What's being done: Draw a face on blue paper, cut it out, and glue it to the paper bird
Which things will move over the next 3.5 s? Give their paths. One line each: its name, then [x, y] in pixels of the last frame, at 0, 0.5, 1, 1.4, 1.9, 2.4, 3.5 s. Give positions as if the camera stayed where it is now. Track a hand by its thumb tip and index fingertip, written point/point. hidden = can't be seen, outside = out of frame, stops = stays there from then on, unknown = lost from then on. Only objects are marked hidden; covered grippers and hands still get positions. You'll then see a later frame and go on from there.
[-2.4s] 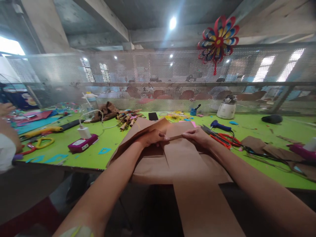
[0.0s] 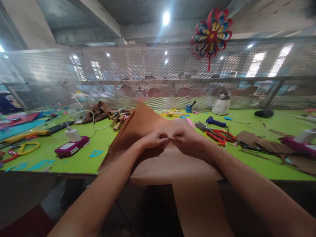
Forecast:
long brown paper strip: [194, 181] [192, 180] [189, 181] [191, 182] [191, 180] [186, 177] [184, 175]
left hand: [170, 141]/[165, 146] [167, 140]/[161, 144] [169, 141]/[163, 144] [172, 142]/[167, 145] [169, 141]/[162, 144] [165, 140]/[162, 139] unknown

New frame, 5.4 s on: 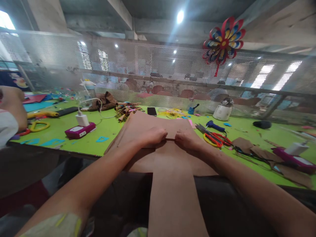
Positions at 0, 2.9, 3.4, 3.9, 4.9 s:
long brown paper strip: [174, 184] [171, 166] [170, 166] [170, 166] [177, 171]
left hand: [164, 139]/[163, 141] [171, 131]/[172, 133] [172, 136]/[173, 139] [173, 136]/[171, 140] [170, 135]/[162, 138]
right hand: [175, 141]/[178, 140] [178, 130]/[179, 137] [174, 132]/[179, 140] [174, 133]/[178, 141] [179, 131]/[184, 137]

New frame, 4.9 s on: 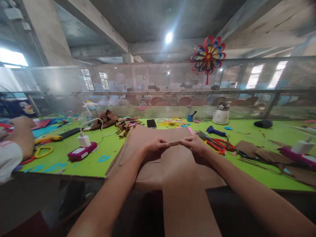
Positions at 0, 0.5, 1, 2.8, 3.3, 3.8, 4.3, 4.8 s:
long brown paper strip: [183, 186] [182, 186] [183, 180] [178, 185] stops
left hand: [171, 146]/[164, 150] [168, 147]/[164, 147] [168, 145]/[168, 144] [164, 141]/[163, 139] [168, 147]/[167, 146] unknown

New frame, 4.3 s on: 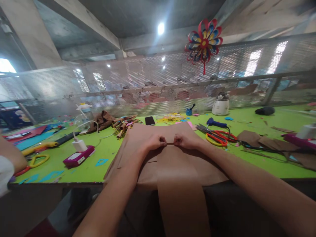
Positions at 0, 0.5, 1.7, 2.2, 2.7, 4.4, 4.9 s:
long brown paper strip: [180, 184] [181, 184] [184, 180] [185, 180] [182, 183] [186, 182] [181, 185]
right hand: [174, 145]/[173, 143] [177, 146]/[177, 144] [179, 138]/[178, 141] [181, 135]/[177, 133] [174, 136]/[177, 140] [176, 141]/[179, 144] [173, 143]/[177, 147]

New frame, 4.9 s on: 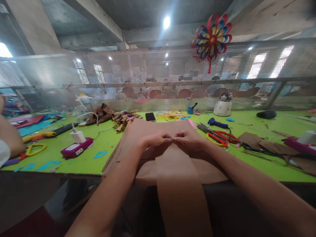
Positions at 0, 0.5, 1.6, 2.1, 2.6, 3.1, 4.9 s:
long brown paper strip: [179, 182] [184, 178] [189, 176] [184, 179] [181, 175] [184, 179] [173, 169]
left hand: [172, 142]/[169, 145] [171, 139]/[169, 143] [166, 133]/[164, 136] [166, 135]/[164, 139] [170, 136]/[170, 136] [174, 138]/[169, 142] unknown
right hand: [173, 140]/[177, 144] [178, 135]/[183, 137] [183, 129]/[182, 129] [180, 133]/[182, 136] [178, 134]/[182, 136] [176, 137]/[180, 139] [176, 134]/[178, 138]

